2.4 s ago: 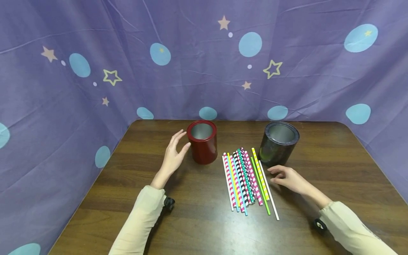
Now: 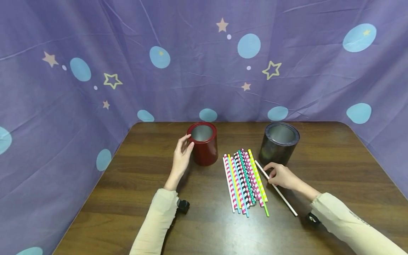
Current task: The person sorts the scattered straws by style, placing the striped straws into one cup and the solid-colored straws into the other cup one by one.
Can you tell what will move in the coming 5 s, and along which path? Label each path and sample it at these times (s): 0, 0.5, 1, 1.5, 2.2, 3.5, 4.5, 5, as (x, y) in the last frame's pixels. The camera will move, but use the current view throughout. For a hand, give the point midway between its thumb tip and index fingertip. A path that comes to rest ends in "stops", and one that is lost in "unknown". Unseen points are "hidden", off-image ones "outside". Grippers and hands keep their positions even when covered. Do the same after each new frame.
white straw: (276, 188) (269, 173) (256, 153) (247, 138) (233, 116) (211, 133) stops
right hand: (262, 175) (259, 161) (250, 142) (243, 130) (231, 109) (217, 114) (230, 134) (235, 144)

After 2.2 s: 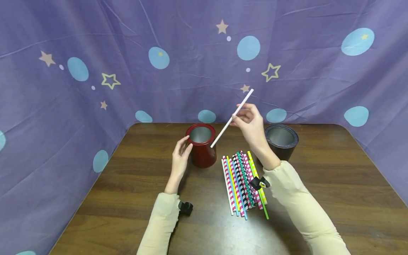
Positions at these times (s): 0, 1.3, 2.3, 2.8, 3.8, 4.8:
white straw: (232, 118) (210, 135) stops
right hand: (231, 111) (216, 115) (229, 136) (234, 146) (232, 165) (231, 175)

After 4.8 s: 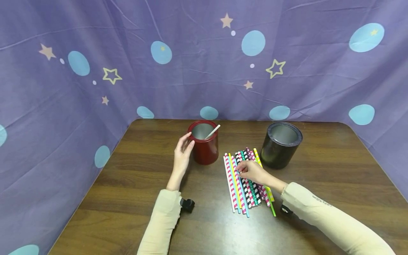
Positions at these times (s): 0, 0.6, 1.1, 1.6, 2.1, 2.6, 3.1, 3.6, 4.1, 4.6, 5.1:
light blue straw: (241, 188) (240, 188) (241, 188) (243, 186) (242, 180) (242, 171) (241, 159) (241, 146) (237, 132) (229, 117) (224, 112)
right hand: (233, 173) (232, 175) (230, 175) (232, 174) (233, 166) (235, 156) (237, 143) (238, 130) (235, 118) (228, 107) (223, 107)

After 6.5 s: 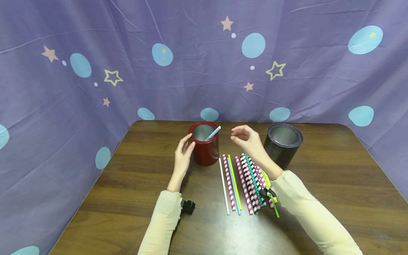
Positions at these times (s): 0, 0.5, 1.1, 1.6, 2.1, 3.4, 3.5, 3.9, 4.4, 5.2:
right hand: (228, 134) (233, 143) (243, 155) (252, 163) (257, 170) (259, 174) (259, 175) (256, 176) (253, 177) (257, 171)

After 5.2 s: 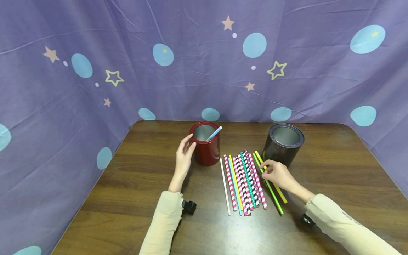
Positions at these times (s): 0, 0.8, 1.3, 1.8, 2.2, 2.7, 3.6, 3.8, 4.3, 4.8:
green straw: (268, 183) (260, 169) (254, 157) (250, 141) (246, 131) (240, 121) (227, 120) (224, 123) (214, 134) (214, 134)
right hand: (258, 172) (255, 156) (251, 147) (248, 134) (245, 125) (239, 116) (225, 117) (223, 119) (224, 129) (226, 141)

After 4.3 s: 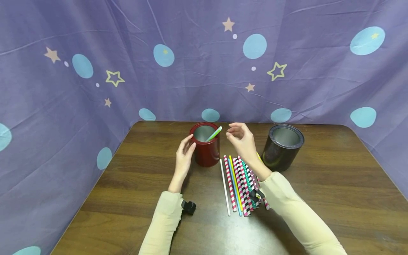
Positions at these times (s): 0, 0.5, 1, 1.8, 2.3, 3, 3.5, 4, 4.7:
right hand: (224, 130) (226, 142) (226, 153) (228, 165) (229, 168) (229, 171) stops

